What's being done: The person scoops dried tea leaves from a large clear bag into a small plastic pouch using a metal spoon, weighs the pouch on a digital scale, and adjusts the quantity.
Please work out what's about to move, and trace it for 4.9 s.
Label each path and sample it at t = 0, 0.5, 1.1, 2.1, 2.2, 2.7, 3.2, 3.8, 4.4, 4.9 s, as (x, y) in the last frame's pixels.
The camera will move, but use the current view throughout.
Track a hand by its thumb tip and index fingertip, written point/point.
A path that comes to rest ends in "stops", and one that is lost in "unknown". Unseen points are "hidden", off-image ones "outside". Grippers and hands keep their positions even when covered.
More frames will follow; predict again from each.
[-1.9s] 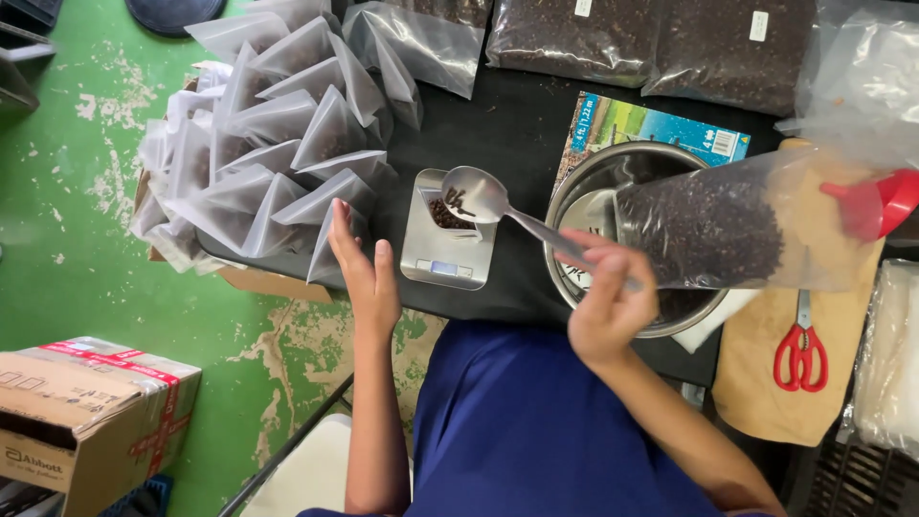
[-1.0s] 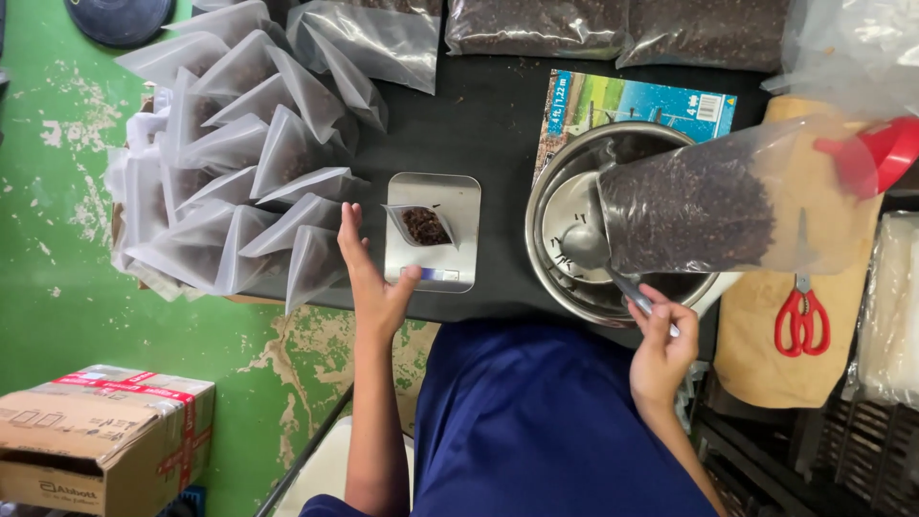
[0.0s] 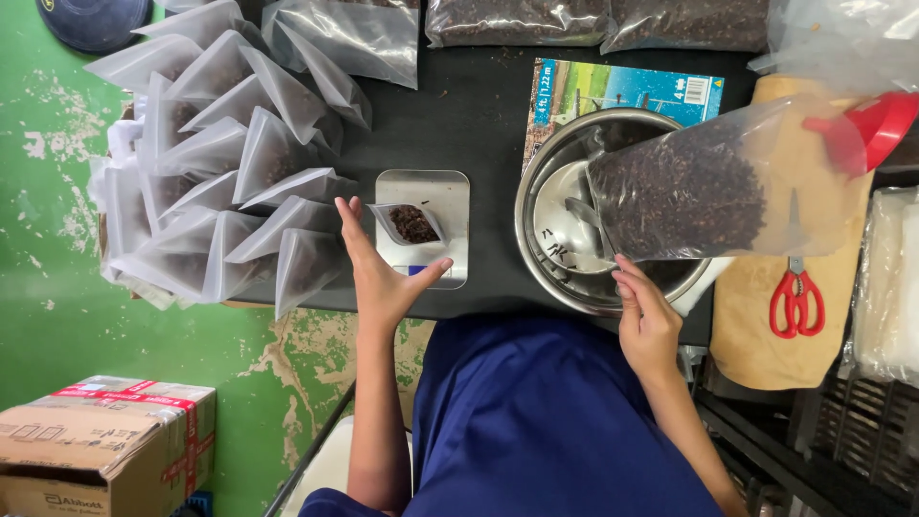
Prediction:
metal spoon: (603, 241) (618, 262) (589, 284) (624, 315) (622, 328) (633, 300) (642, 293) (626, 292) (619, 270) (618, 252)
small plastic pouch of tea leaves: (409, 225) (409, 225) (427, 240) (521, 295) (524, 296) (522, 298) (405, 261) (396, 248) stops
left hand: (449, 263)/(332, 199) (456, 260)/(337, 202) (454, 259)/(397, 214) (527, 327)/(510, 256) (528, 327)/(510, 257) (528, 330)/(509, 260) (428, 282)/(368, 237) (432, 288)/(319, 249) (439, 272)/(321, 226) (441, 265)/(346, 222)
right hand: (623, 281)/(611, 272) (641, 302)/(629, 299) (619, 313)/(604, 311) (691, 362)/(659, 359) (689, 375)/(657, 369) (658, 332)/(641, 329) (692, 337)/(667, 327) (696, 322)/(673, 316) (663, 290)/(653, 285) (679, 289)/(656, 280)

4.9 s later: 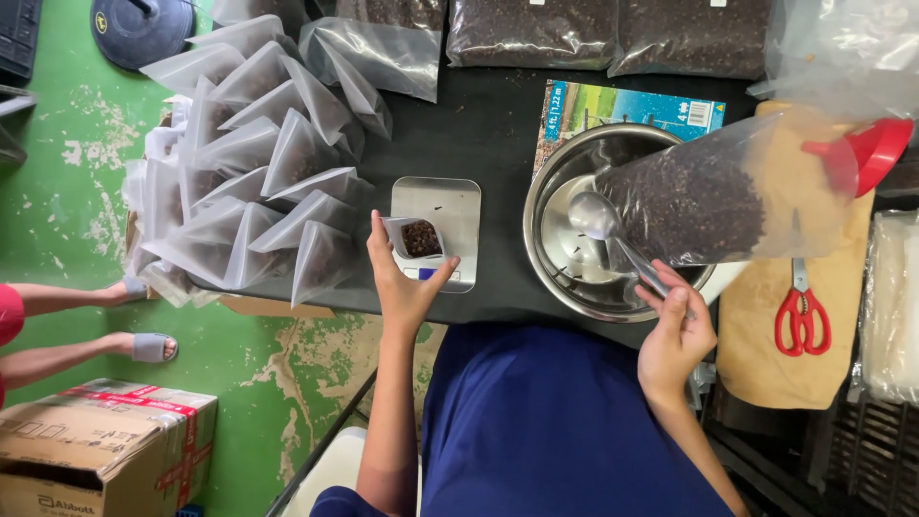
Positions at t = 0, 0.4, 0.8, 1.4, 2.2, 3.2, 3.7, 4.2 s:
metal spoon: (623, 248) (617, 268) (624, 276) (628, 281) (602, 268) stops
small plastic pouch of tea leaves: (416, 238) (478, 256) (531, 284) (531, 284) (531, 284) (531, 286) (526, 291) (510, 316)
left hand: (454, 260)/(368, 213) (500, 283)/(464, 232) (517, 317)/(497, 228) (437, 213)/(435, 211) (639, 313)/(641, 293) (534, 324)/(534, 248) (546, 315)/(507, 258) (519, 323)/(524, 309)
right hand: (683, 287)/(660, 279) (671, 291)/(652, 284) (672, 300)/(658, 291) (671, 304)/(657, 295) (753, 335)/(757, 330) (610, 280)/(609, 260) (522, 338)/(544, 252) (542, 320)/(546, 318)

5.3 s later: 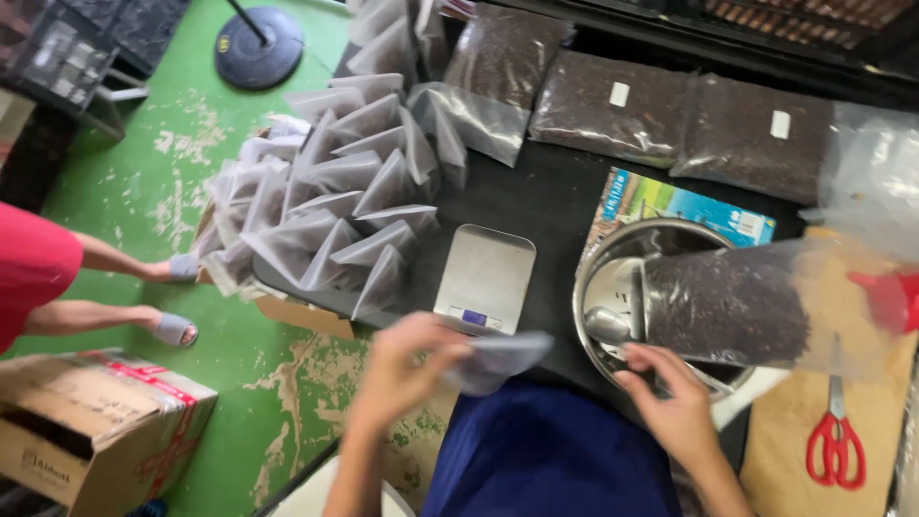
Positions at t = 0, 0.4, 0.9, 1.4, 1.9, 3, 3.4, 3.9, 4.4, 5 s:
small plastic pouch of tea leaves: (495, 359) (181, 289) (227, 234) (222, 243) stops
small translucent plastic pouch: hidden hidden hidden hidden hidden hidden hidden hidden (913, 394) (645, 377)
left hand: (462, 347)/(461, 352) (152, 297)/(156, 310) (221, 250)/(231, 249) (305, 237)/(240, 205) (396, 246)/(344, 201) (383, 237)/(348, 203) (398, 268)/(362, 249) (296, 215)/(273, 233) (290, 252)/(289, 218) (633, 404)/(632, 413)
right hand: (620, 374)/(625, 360) (657, 371)/(646, 372) (674, 377)/(662, 372) (675, 364)/(673, 356) (663, 362)/(658, 356) (775, 425)/(794, 427) (755, 402)/(749, 409) outside/(915, 516) outside/(913, 477) (634, 424)/(632, 403)

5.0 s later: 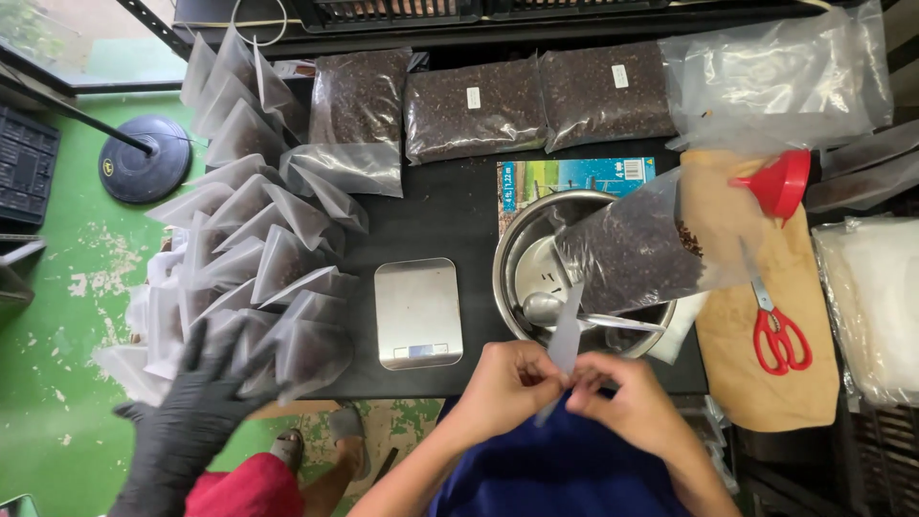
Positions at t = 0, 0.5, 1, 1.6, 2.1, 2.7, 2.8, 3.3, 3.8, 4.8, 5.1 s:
metal spoon: (592, 319) (592, 319) (592, 319) (592, 319) (592, 319) hidden hidden hidden (596, 319) (817, 272) (750, 260)
small translucent plastic pouch: (563, 349) (526, 333) (515, 317) (528, 295) (510, 308) (577, 306) (574, 302) (576, 305) (522, 319) (553, 334) (596, 323)
left hand: (559, 379)/(558, 389) (570, 360)/(548, 377) (560, 338)/(536, 354) (526, 327)/(510, 344) (566, 363)/(562, 364) (500, 273)/(484, 249) (500, 267)/(483, 249) (509, 297)/(503, 273) (538, 356)/(516, 273) (516, 280)/(560, 270) (569, 268)/(603, 269)
right hand: (569, 396)/(566, 375) (568, 360)/(588, 386) (571, 323)/(580, 362) (567, 319)/(578, 341) (548, 352)/(552, 316) (580, 360)/(607, 314) (578, 357)/(607, 312) (599, 360)/(620, 318) (624, 320)/(633, 314) (868, 309)/(845, 294) (771, 268)/(751, 272)

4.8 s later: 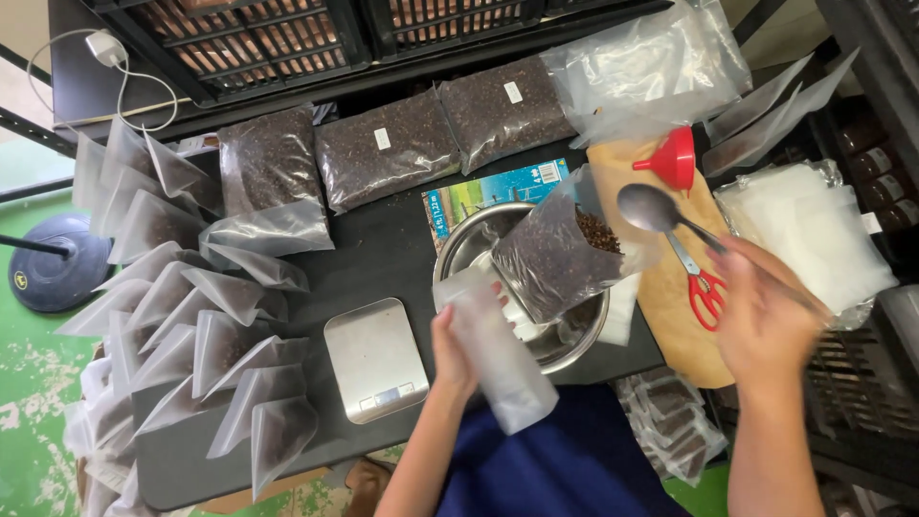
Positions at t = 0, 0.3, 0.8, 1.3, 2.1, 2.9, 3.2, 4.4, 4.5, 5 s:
metal spoon: (704, 237) (653, 237) (647, 252) (668, 236) (669, 239) (659, 249) (686, 236) (651, 269) (660, 253) (639, 251)
small translucent plastic pouch: (497, 349) (534, 328) (536, 332) (527, 313) (544, 257) (546, 272) (542, 256) (556, 291) (559, 291) (492, 275)
left hand: (449, 307)/(490, 286) (495, 283)/(529, 276) (505, 287)/(533, 278) (520, 286)/(517, 260) (569, 292)/(519, 217) (574, 306)/(525, 234) (564, 285)/(524, 222) (583, 323)/(534, 262) (571, 323)/(537, 262) (525, 301)/(532, 246)
right hand: (738, 264)/(720, 254) (662, 244)/(652, 250) (677, 245)/(654, 245) (714, 227)/(687, 230) (696, 269)/(681, 255) (702, 247)/(677, 243) (743, 241)/(717, 236) (676, 262)/(659, 273) (681, 254)/(662, 266) (662, 257)/(647, 261)

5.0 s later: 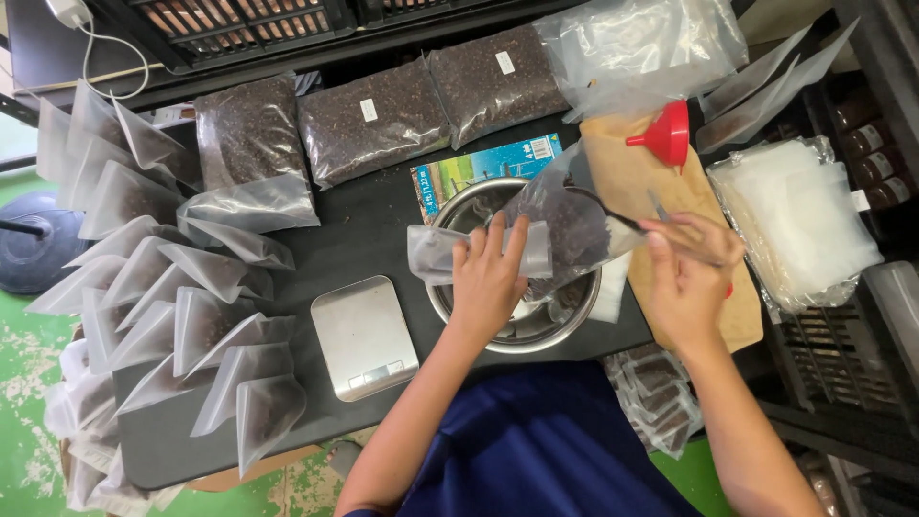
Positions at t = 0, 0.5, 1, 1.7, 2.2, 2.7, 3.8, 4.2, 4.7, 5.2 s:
metal spoon: (632, 225) (646, 230) (647, 233) (680, 254) (626, 222) (637, 240) (684, 237) (674, 226) (637, 241) (670, 229)
small translucent plastic pouch: (481, 251) (535, 273) (550, 279) (545, 241) (530, 257) (548, 258) (548, 242) (525, 260) (548, 274) (532, 262)
left hand: (515, 278)/(522, 221) (550, 304)/(523, 234) (565, 307)/(541, 242) (568, 276)/(522, 193) (549, 275)/(520, 209) (570, 282)/(535, 222) (570, 276)/(525, 193) (544, 287)/(518, 216) (566, 309)/(542, 237) (548, 299)/(519, 228)
right hand: (655, 231)/(639, 235) (655, 232)/(647, 243) (680, 231)/(657, 230) (730, 267)/(709, 256) (635, 227)/(627, 219) (653, 238)/(638, 243) (732, 246)/(712, 237) (693, 243)/(677, 238) (652, 237)/(636, 245) (709, 234)/(689, 226)

